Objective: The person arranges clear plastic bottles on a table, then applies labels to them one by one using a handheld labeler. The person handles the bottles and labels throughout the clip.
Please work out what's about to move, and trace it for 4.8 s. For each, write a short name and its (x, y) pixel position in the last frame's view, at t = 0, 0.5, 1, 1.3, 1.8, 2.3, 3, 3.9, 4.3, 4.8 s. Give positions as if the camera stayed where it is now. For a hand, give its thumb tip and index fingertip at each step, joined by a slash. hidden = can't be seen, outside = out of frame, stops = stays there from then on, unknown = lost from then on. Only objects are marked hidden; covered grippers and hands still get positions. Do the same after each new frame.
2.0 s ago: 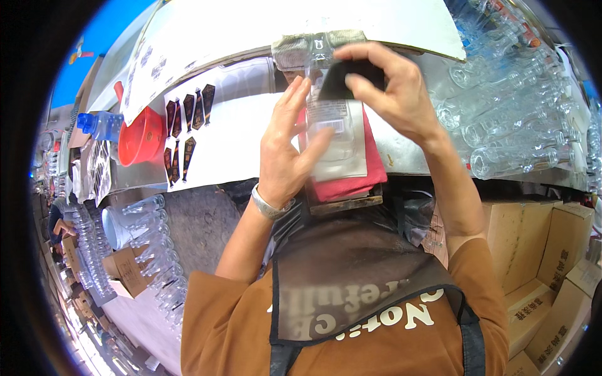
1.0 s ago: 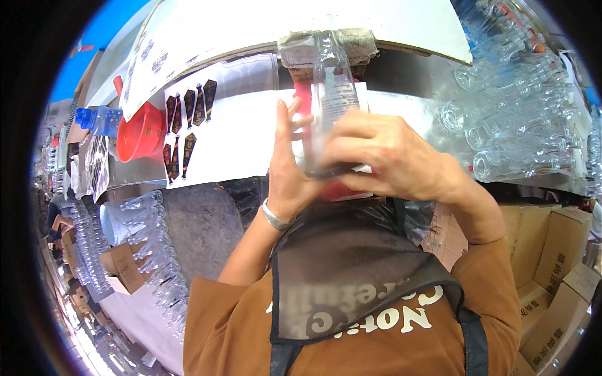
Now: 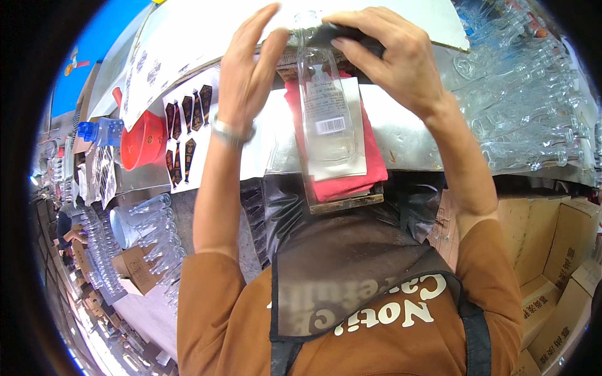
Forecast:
clear bottle with barcode label: (325, 108) (327, 96) (257, 157) (165, 234) (167, 217) (173, 204) hidden (167, 205) stops
black squeegee card: (340, 37) (316, 180) (386, 172) (375, 113) (381, 92) (390, 102) (525, 113) (364, 184) (393, 189) (413, 181)
black and gold tie-shaped label: (206, 100) (206, 100) (206, 100) (206, 100) (206, 100) (206, 100) (206, 100) (206, 100) (206, 100) (226, 146)
left hand: (291, 41)/(271, 12) (317, 21)/(300, 19) (207, 107)/(192, 101) (139, 227)/(134, 231) (152, 213)/(151, 220) (159, 206)/(157, 211) (124, 158)/(118, 152) (312, 103)/(295, 72) (253, 110)/(226, 95) (228, 175)/(209, 158)
right hand: (337, 57)/(326, 34) (320, 138)/(313, 129) (381, 183)/(375, 168) (382, 111)/(374, 90) (386, 84)/(381, 71) (392, 94)/(387, 73) (541, 68)/(546, 62) (345, 150)/(350, 107) (381, 147)/(383, 118) (405, 134)/(399, 119)

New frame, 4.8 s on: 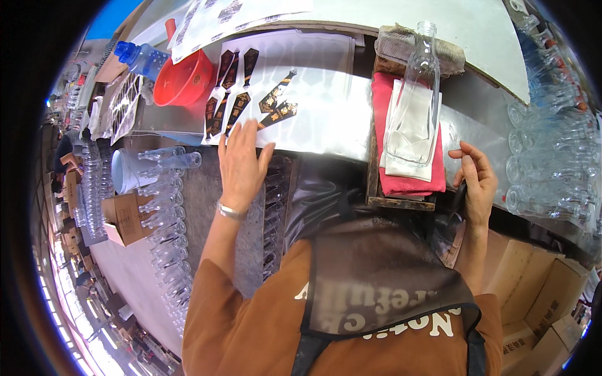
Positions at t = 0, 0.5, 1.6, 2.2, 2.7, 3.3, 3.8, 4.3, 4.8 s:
black squeegee card: (458, 199) (459, 197) (437, 194) (449, 161) (438, 163) (436, 195) (431, 190) (440, 181) (433, 181)
black and gold tie-shaped label: (279, 114) (295, 129) (420, 119) (425, 124) (416, 118) (413, 112) stops
left hand: (274, 145)/(258, 120) (303, 158)/(303, 133) (404, 142)/(409, 125) (416, 109)/(426, 70) (413, 100)/(423, 64) (397, 188)/(386, 114) (401, 180)/(392, 108) (409, 129)/(391, 88) (410, 125)/(397, 90)
right hand: (464, 157)/(459, 142) (465, 158)/(460, 146) (418, 172)/(426, 129) (429, 113)/(425, 94) (422, 114)/(424, 92) (425, 149)/(422, 126) (426, 144)/(427, 121) (439, 129)/(427, 120) (423, 130)/(427, 115)

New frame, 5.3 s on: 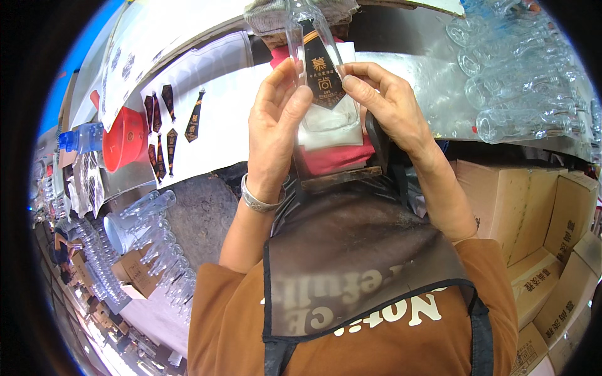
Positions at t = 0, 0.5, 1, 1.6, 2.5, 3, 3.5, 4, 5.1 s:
black squeegee card: (375, 136) (374, 139) (378, 145) (379, 144) (346, 12) outside outside (324, 47) (328, 87)
black and gold tie-shaped label: (321, 71) (320, 72) (322, 74) (324, 82) (326, 82) (328, 83) (330, 82) (329, 81) (314, 78)
left hand: (314, 93)/(290, 62) (314, 92)/(292, 62) (308, 88)/(283, 54) (316, 73)/(312, 33) (318, 74)/(312, 33) (321, 77)/(314, 35) (322, 76)/(300, 29) (336, 135)/(268, 60) (325, 139)/(258, 68)
right hand: (340, 85)/(340, 74) (336, 90)/(340, 73) (340, 91)/(341, 74) (340, 92)/(340, 77) (353, 2)/outside outside outside (331, 57)/(305, 40) (365, 92)/(349, 76)

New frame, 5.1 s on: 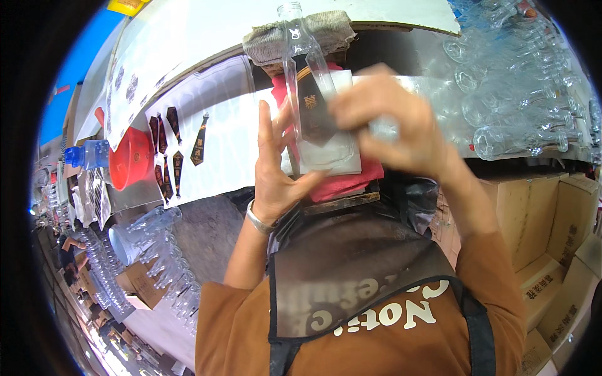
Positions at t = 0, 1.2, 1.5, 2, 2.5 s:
black squeegee card: (325, 122) (374, 60) (372, 91) (365, 105) (344, 52)
black and gold tie-shaped label: (312, 106) (320, 112) (318, 112) (323, 114) (324, 109)
left hand: (325, 166)/(258, 100) (298, 44)/(306, 62) (290, 45)/(309, 59) (282, 57)/(314, 63) (313, 138)/(264, 80)
right hand: (361, 125)/(345, 112) (385, 41)/(369, 31) (356, 39)/(341, 55) (308, 53)/(327, 79) (345, 46)/(329, 27)

